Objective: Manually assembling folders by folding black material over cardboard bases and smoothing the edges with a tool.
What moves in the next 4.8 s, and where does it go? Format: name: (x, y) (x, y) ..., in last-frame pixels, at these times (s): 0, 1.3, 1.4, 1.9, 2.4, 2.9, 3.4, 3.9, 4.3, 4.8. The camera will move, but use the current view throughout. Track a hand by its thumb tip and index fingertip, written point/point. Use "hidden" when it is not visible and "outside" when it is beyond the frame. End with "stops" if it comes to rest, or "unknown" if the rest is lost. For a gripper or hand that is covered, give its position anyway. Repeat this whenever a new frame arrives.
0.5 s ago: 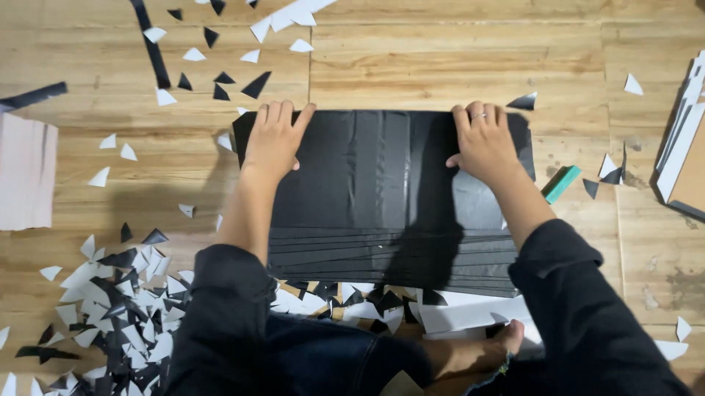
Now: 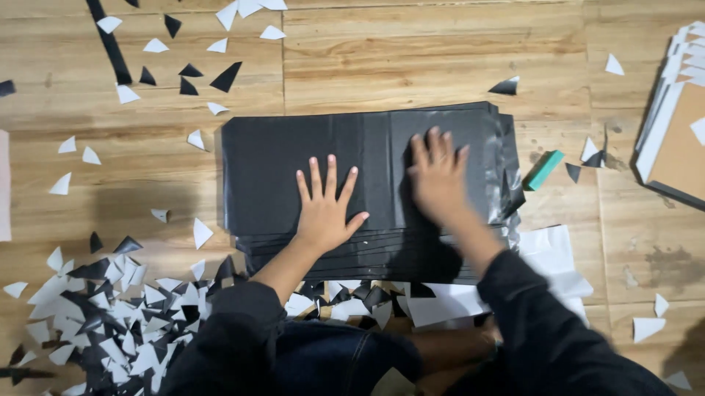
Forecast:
green smoothing tool: (543, 169) (538, 155) (524, 151) (383, 202) (390, 197) (328, 214) (299, 217) (529, 201) (558, 234) (558, 234)
brown cardboard folder with white edges: (680, 141) (680, 141) (680, 141) (680, 141) (680, 141) (680, 141) (680, 141) (680, 141) (680, 141) outside
left hand: (365, 215)/(355, 170) (374, 222)/(362, 166) (373, 219)/(360, 164) (368, 216)/(357, 163) (365, 207)/(354, 163) (309, 194)/(304, 154) (305, 195)/(300, 157) (307, 194)/(301, 156) (305, 192)/(298, 155) (302, 187)/(297, 152)
right hand: (410, 175)/(415, 140) (529, 171)/(544, 157) (521, 169)/(534, 156) (394, 224)/(388, 198) (397, 220)/(395, 202) (344, 237)/(331, 216) (309, 235)/(312, 234) (532, 225)/(533, 185) (615, 195)/(628, 190) (669, 161)/(673, 161)

